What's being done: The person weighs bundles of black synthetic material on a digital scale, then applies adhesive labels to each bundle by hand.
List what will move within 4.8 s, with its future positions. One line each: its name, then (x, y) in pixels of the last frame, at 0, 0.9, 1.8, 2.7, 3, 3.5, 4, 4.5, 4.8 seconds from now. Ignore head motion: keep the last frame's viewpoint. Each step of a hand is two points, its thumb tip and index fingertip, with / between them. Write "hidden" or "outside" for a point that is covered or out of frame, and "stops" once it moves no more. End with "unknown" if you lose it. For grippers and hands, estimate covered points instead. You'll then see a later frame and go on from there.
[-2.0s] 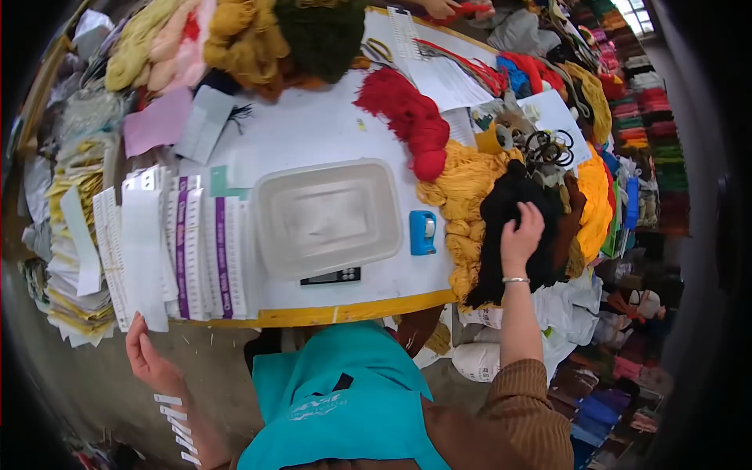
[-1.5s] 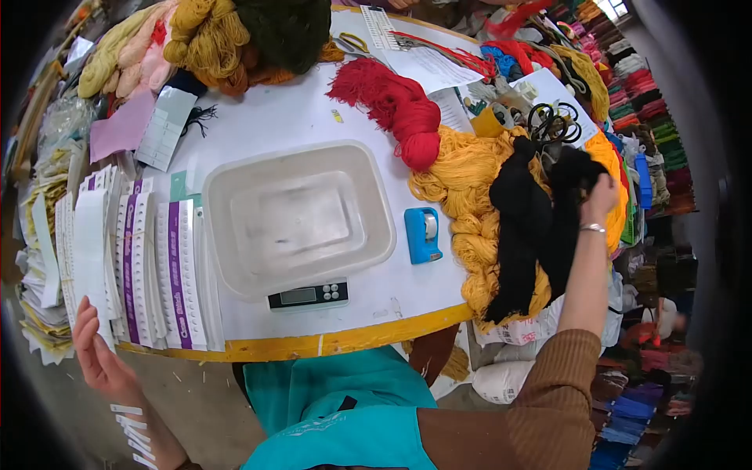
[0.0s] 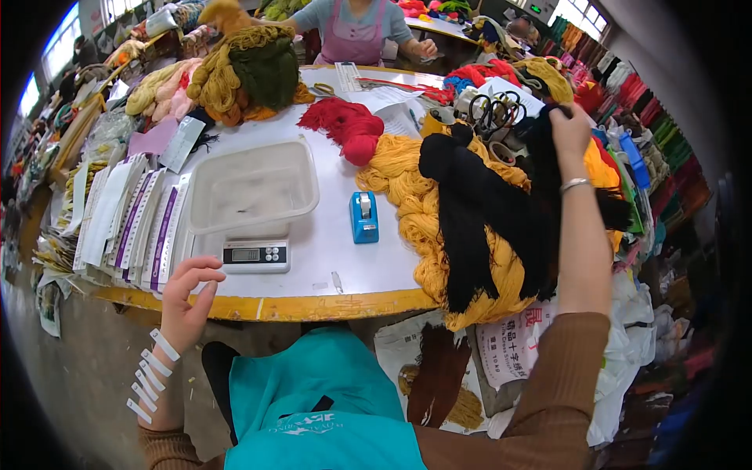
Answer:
large black yarn hank: (550, 176) (255, 410) (124, 397) (136, 398) (126, 405) (108, 409) (111, 386) (117, 386) (117, 384)
left hand: (210, 285)/(216, 280) (277, 413)/(269, 314) (158, 366)/(132, 338) (173, 346)/(169, 333) (164, 370)/(166, 331) (131, 355)/(179, 370) (131, 367)/(139, 297) (168, 353)/(174, 320) (181, 359)/(177, 336)
right hand: (555, 107)/(562, 104) (398, 205)/(253, 186) (191, 316)/(172, 325) (212, 366)/(195, 355) (212, 351)/(196, 333) (174, 364)/(155, 346) (177, 355)/(166, 341) (187, 357)/(177, 330) (202, 341)/(197, 335)

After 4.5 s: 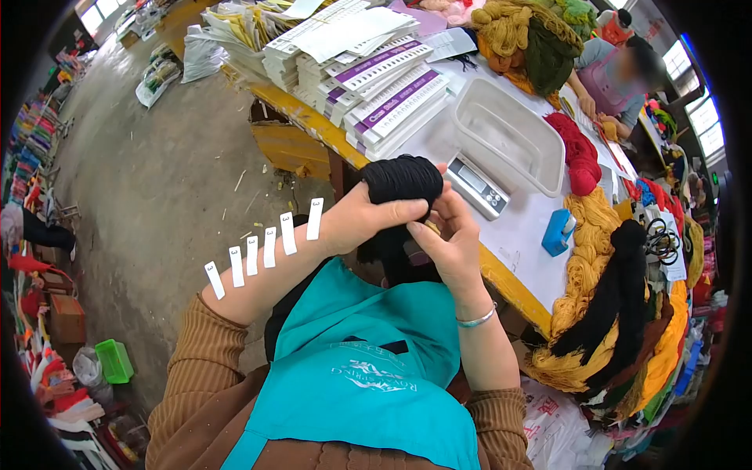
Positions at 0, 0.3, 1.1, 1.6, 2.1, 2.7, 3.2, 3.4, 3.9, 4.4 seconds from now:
large black yarn hank: (399, 194) (401, 196) (380, 232) (332, 214) (272, 155) (328, 193) (350, 236) (348, 232) (356, 226) (380, 223)
small black yarn bundle: hidden hidden hidden (519, 372) (577, 428) (629, 233) (587, 59) (530, 119) (508, 137) (509, 141)
left hand: (423, 206)/(442, 182) (420, 221)/(432, 198) (318, 142)/(317, 162) (248, 112)/(253, 119) (261, 91)/(265, 101) (313, 130)/(314, 145) (362, 212)/(358, 227) (363, 216)/(363, 230) (364, 208)/(383, 215) (393, 215)/(418, 212)
right hand: (412, 223)/(421, 191) (428, 219)/(430, 211) (561, 271)/(552, 285) (600, 420)/(598, 416) (632, 434)/(627, 426) unknown

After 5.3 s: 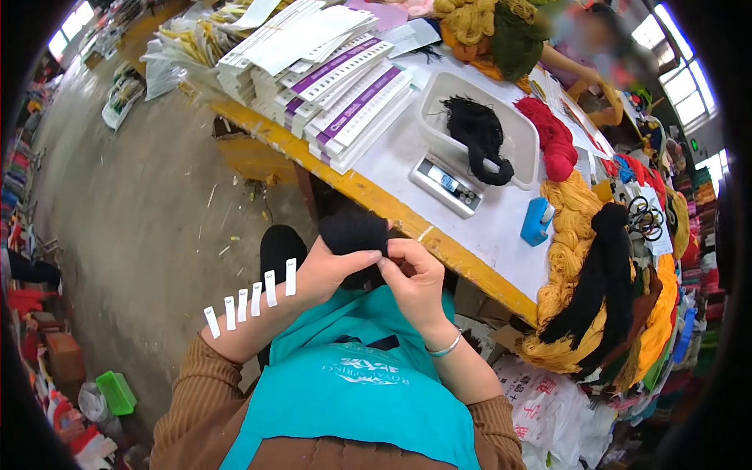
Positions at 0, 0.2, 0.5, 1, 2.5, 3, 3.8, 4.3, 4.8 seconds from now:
large black yarn hank: (354, 235) (355, 238) (351, 238) (304, 246) (273, 245) (285, 242) (291, 243) (274, 250) (256, 244)
small black yarn bundle: (478, 136) (478, 136) (478, 136) (478, 136) (478, 136) (478, 136) (483, 136) (551, 86) (624, 187)
left hand: (375, 256)/(384, 227) (372, 259)/(383, 239) (361, 254)/(368, 252) (211, 227)/(215, 247) (221, 232)/(242, 229) (244, 229)/(265, 229) (265, 227)/(285, 228) (241, 210)/(254, 227) (220, 202)/(275, 167)
right hand: (382, 261)/(385, 255) (400, 254)/(400, 249) (381, 254)/(377, 251) (649, 23)/outside (535, 113)/(536, 108) (517, 170)/(521, 157) (487, 183)/(497, 158) (650, 34)/(632, 28) unknown

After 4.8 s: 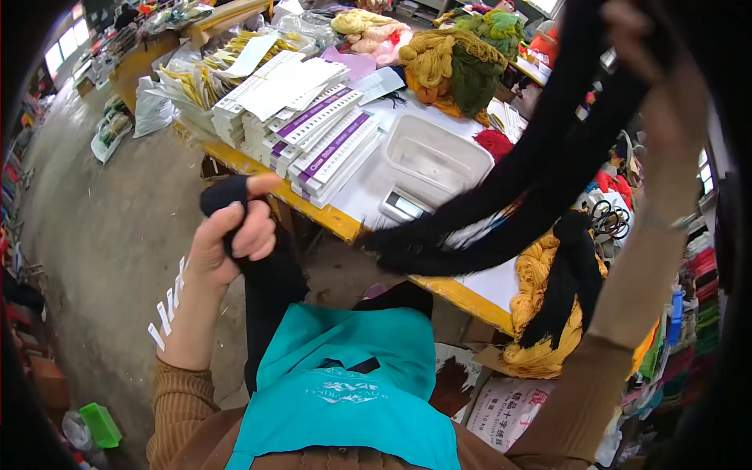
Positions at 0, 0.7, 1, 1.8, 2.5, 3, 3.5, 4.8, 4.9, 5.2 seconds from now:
large black yarn hank: (259, 241) (323, 244) (328, 243) (323, 254) (295, 247) (160, 231) (287, 261) (318, 263) (316, 260) (311, 255)
small black yarn bundle: (541, 170) (372, 262) (375, 262) (376, 261) (391, 266) (390, 275) (336, 275) (380, 284) (378, 283) (365, 289)
white number label: hidden (283, 283) (283, 283) (283, 283) (283, 283) (283, 283) (283, 283) (368, 281) (364, 278) (359, 272)
left hand: (235, 205)/(274, 185) (359, 252)/(360, 252) (363, 252)/(360, 256) (337, 226)/(345, 234) (245, 179)/(272, 163) (105, 208)/(134, 161) (328, 255)/(337, 280) (369, 279)/(361, 298) (364, 278)/(357, 296) (356, 272)/(345, 292)

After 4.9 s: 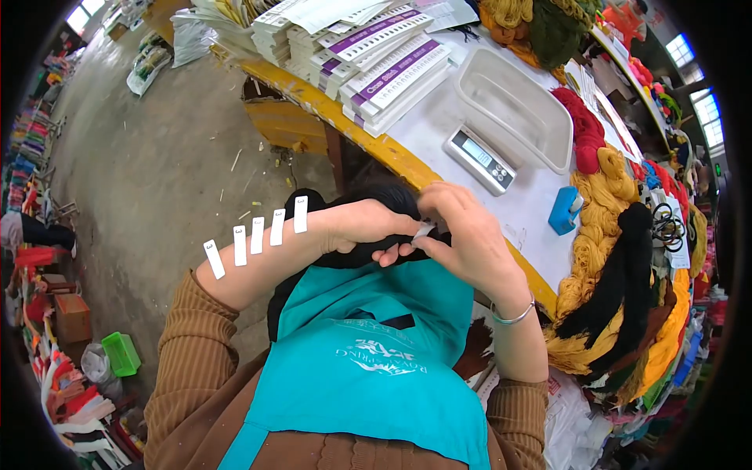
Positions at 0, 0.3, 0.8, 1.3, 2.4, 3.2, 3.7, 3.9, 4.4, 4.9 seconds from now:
large black yarn hank: (364, 200) (359, 193) (355, 209) (360, 190) (334, 199) (388, 204) (388, 200) (390, 201) (385, 195) (385, 195)
small black yarn bundle: (437, 241) (419, 243) (416, 254) (430, 241) (422, 232) (440, 223) (435, 224) (438, 226) (436, 220) (438, 215)
white number label: (422, 233) (415, 223) (422, 204) (413, 232) (407, 210) (445, 221) (439, 218) (441, 220) (437, 212) (445, 211)
left hand: (420, 229)/(407, 250) (411, 221)/(394, 244) (418, 222)/(417, 208) (416, 221)/(394, 236) (404, 204)/(401, 210) (430, 221)/(426, 229) (424, 219)/(422, 226) (426, 221)/(422, 228) (422, 214)/(420, 221) (428, 212)/(425, 222)
right hand: (427, 238)/(430, 200) (411, 230)/(415, 187) (430, 204)/(415, 187) (427, 250)/(418, 235) (415, 227)/(424, 213) (579, 224)/(576, 226) (575, 216)/(575, 218) (575, 219)/(574, 221) (569, 219)/(567, 222) (562, 228)/(560, 231)

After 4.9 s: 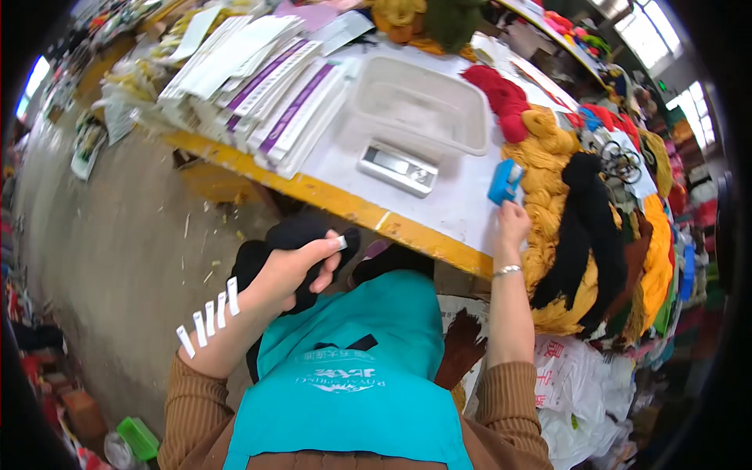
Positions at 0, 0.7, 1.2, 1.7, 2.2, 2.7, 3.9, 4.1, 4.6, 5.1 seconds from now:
large black yarn hank: (291, 241) (277, 248) (278, 251) (276, 253) (255, 228) (241, 218) (247, 257) (256, 250) (249, 249) (219, 271)
small black yarn bundle: (347, 243) (346, 270) (346, 280) (353, 267) (414, 274) (404, 286) hidden hidden hidden hidden
white number label: (342, 242) (336, 251) (344, 259) (341, 264) (494, 295) (454, 324) hidden hidden hidden hidden
left hand: (335, 244)/(336, 254) (329, 246)/(336, 261) (330, 267)/(332, 272) (328, 268)/(321, 258) (278, 248)/(292, 216) (256, 205)/(266, 187) (259, 266)/(278, 247) (247, 250)/(270, 239) (255, 253)/(274, 243) (165, 245)/(175, 278)
right hand: (504, 204)/(503, 208) (347, 251)/(345, 248) (348, 243)/(352, 217) (342, 275)/(345, 263) (520, 307)/(520, 298) (515, 372)/(526, 352) (268, 269)/(262, 253) (287, 245)/(280, 233) (269, 257)/(266, 244) (263, 231)/(280, 247)

